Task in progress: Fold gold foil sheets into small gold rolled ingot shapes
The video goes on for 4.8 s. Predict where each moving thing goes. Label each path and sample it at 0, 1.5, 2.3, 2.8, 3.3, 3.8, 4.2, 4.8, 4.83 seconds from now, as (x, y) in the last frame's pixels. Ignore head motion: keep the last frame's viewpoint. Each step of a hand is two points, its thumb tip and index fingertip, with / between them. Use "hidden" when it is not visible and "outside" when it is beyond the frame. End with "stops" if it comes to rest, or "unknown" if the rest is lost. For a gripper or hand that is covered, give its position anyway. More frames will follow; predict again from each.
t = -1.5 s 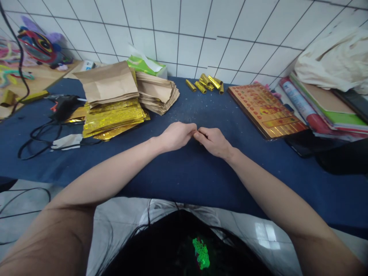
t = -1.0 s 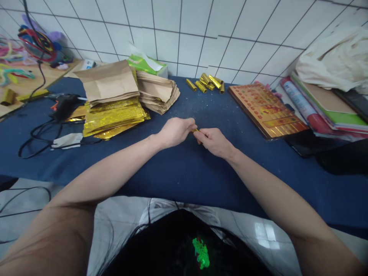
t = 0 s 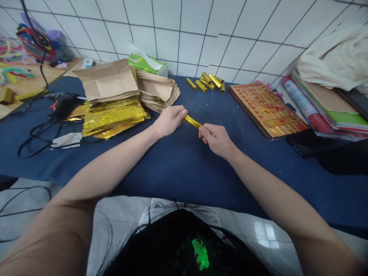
folded gold foil strip: (193, 122) (194, 123) (198, 128) (192, 123) (190, 124) (192, 132) (199, 132) (192, 124) (192, 125)
left hand: (187, 111)/(183, 122) (191, 115)/(181, 123) (198, 128)/(195, 131) (189, 115)/(184, 118) (188, 111)/(179, 126) (191, 126)/(184, 133) (197, 131)/(192, 139) (189, 112)/(181, 128) (188, 114)/(181, 128)
right hand: (198, 127)/(201, 139) (201, 125)/(206, 138) (194, 132)/(197, 143) (195, 128)/(200, 144) (195, 131)/(202, 136) (194, 131)/(197, 138) (190, 136)/(196, 145) (198, 130)/(203, 136) (198, 130)/(203, 136)

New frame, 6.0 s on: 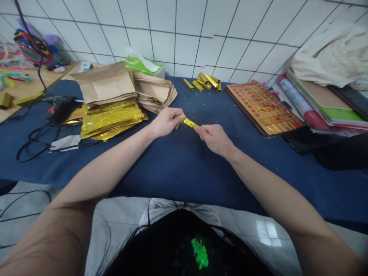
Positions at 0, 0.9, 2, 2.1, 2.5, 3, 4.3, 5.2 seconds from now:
folded gold foil strip: (190, 123) (189, 133) (193, 121) (192, 121) (191, 126) (192, 126) (191, 123) (199, 129)
left hand: (185, 117)/(181, 125) (192, 128)/(182, 134) (186, 117)/(186, 119) (186, 116)/(184, 121) (190, 120)/(182, 128) (193, 125)/(185, 130) (187, 118)/(193, 118) (194, 134)/(207, 123)
right hand: (194, 126)/(204, 140) (191, 133)/(200, 144) (202, 118)/(200, 132) (199, 121)/(200, 131) (199, 125)/(199, 122) (200, 123)/(202, 132) (197, 126)/(202, 125) (206, 120)/(210, 120)

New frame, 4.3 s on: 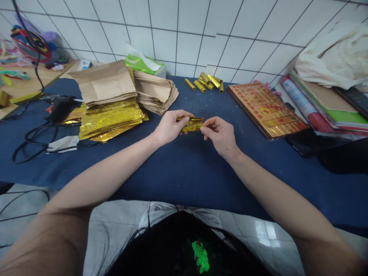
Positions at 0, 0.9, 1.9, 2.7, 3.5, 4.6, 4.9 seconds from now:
folded gold foil strip: (193, 124) (201, 131) (198, 139) (197, 116) (198, 124) (198, 133) (197, 135)
left hand: (189, 119)/(195, 119) (196, 136)/(210, 125) (195, 137)/(202, 122) (185, 114)/(183, 117) (193, 130)/(200, 121) (194, 131)/(201, 129) (192, 130)/(200, 130)
right hand: (199, 127)/(204, 127) (209, 121)/(212, 121) (203, 126)/(205, 125) (205, 123)/(205, 122) (206, 122)/(206, 124) (203, 125)/(206, 126) (202, 127)/(206, 125)

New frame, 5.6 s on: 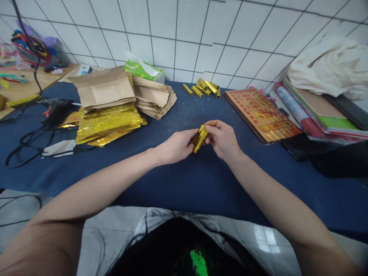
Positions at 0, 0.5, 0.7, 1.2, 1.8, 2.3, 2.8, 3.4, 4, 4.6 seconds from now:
folded gold foil strip: (200, 139) (197, 132) (197, 131) (200, 134) (200, 132) (203, 131) (202, 129) (201, 131) (201, 131) (205, 130)
left hand: (192, 145)/(203, 140) (191, 142)/(201, 135) (193, 141)/(201, 134) (192, 143)/(201, 134) (191, 144)/(201, 132) (195, 144)/(202, 134) (193, 138)/(203, 134) (193, 134)/(200, 131) (191, 137)/(201, 132) (191, 140)/(203, 130)
right hand: (205, 127)/(206, 126) (201, 128)/(206, 122) (198, 132)/(203, 121) (201, 126)/(201, 122) (203, 126)/(209, 122) (205, 125)/(212, 122) (205, 124)/(211, 121) (208, 121)/(211, 125) stops

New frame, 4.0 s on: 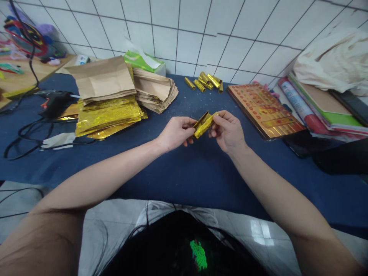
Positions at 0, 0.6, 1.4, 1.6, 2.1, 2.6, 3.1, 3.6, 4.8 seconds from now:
folded gold foil strip: (204, 125) (207, 124) (208, 125) (208, 125) (201, 133) (197, 138) (199, 130) stops
left hand: (193, 132)/(203, 126) (193, 135)/(205, 125) (196, 134)/(206, 127) (200, 129)/(205, 128) (197, 133)/(202, 133) (196, 133)/(195, 135) (197, 132)/(194, 132) (193, 137)/(206, 135) (193, 140)/(207, 125)
right hand: (213, 115)/(215, 119) (214, 114)/(216, 119) (212, 118)/(221, 119) (212, 117)/(220, 119) (208, 118)/(206, 120) (202, 126)/(206, 127) (201, 128)/(204, 127) (207, 124)/(212, 123) (206, 122)/(210, 120)

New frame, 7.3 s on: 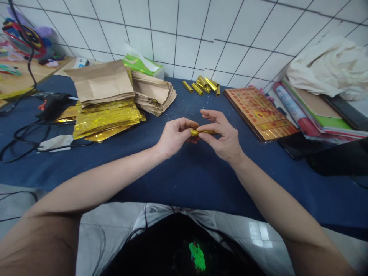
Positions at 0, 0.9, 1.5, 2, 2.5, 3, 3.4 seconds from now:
left hand: (195, 133)/(198, 127) (195, 131)/(197, 125) (193, 134)/(199, 127) (193, 134)/(200, 128) (193, 129)/(197, 125) (192, 127)/(195, 123) (190, 126)/(194, 122)
right hand: (200, 134)/(196, 132) (200, 134)/(196, 134) (198, 134)/(193, 133) (199, 133)/(196, 133) (200, 130)/(201, 124) (203, 129)/(202, 127) (202, 130)/(200, 130)

